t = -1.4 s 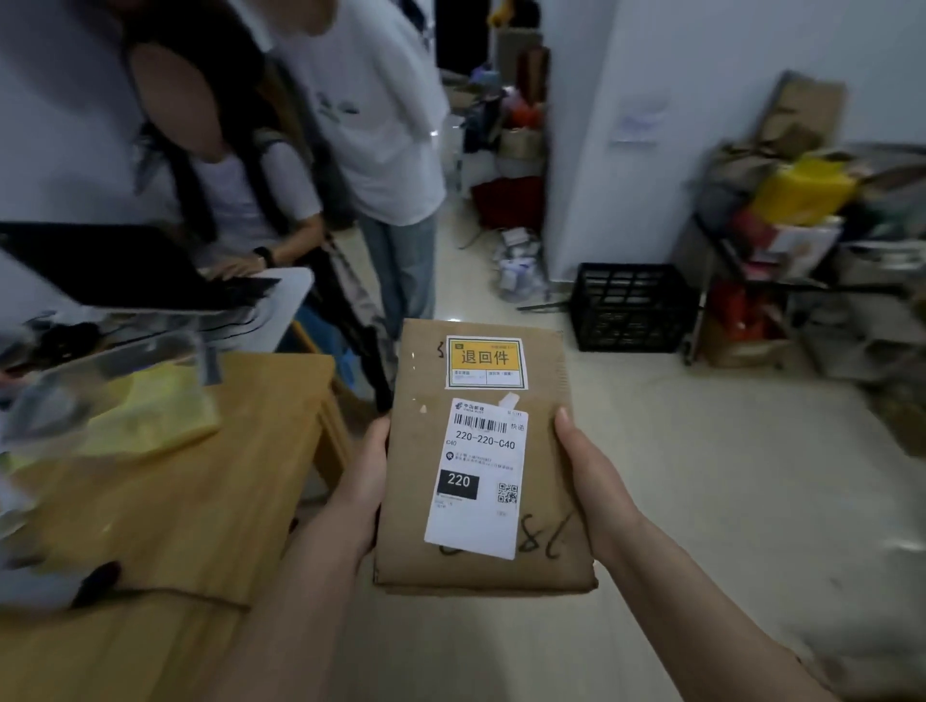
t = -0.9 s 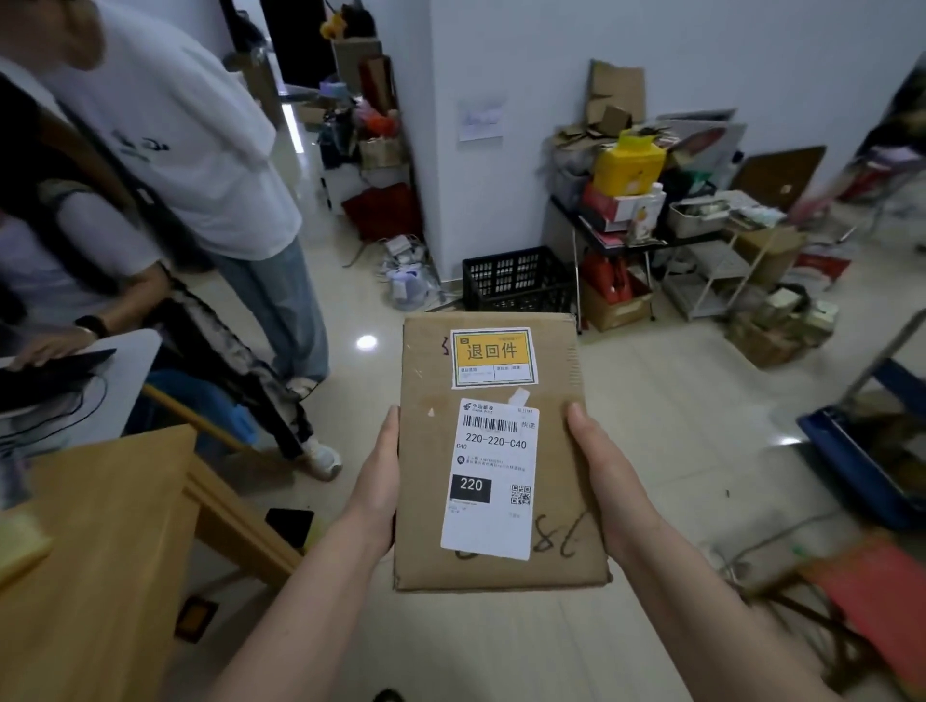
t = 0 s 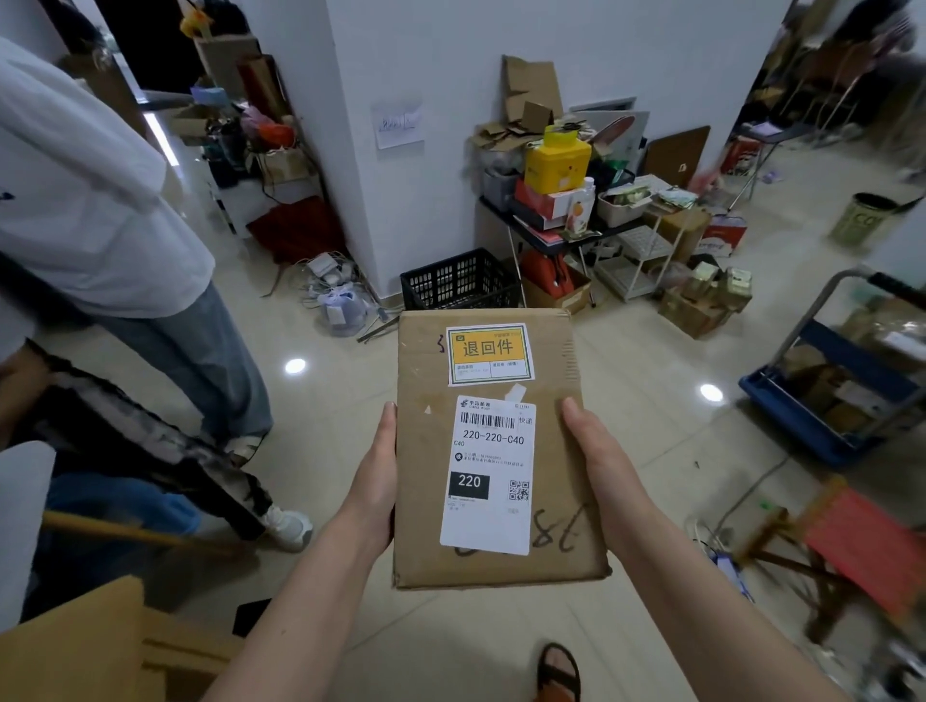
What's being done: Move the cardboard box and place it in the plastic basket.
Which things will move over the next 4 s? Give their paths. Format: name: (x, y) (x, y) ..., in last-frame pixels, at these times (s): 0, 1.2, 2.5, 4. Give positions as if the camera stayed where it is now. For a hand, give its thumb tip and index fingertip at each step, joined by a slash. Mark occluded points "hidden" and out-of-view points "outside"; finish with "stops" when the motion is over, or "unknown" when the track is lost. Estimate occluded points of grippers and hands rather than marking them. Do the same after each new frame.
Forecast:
brown cardboard box with yellow and white labels: (495, 447) (505, 243) (491, 154) (451, 240)
left hand: (393, 405)/(453, 423) (445, 220)/(479, 232) (459, 137)/(477, 147) (432, 233)/(431, 246)
right hand: (563, 402)/(544, 408) (541, 212)/(526, 227) (513, 133)/(510, 145) (461, 226)/(461, 236)

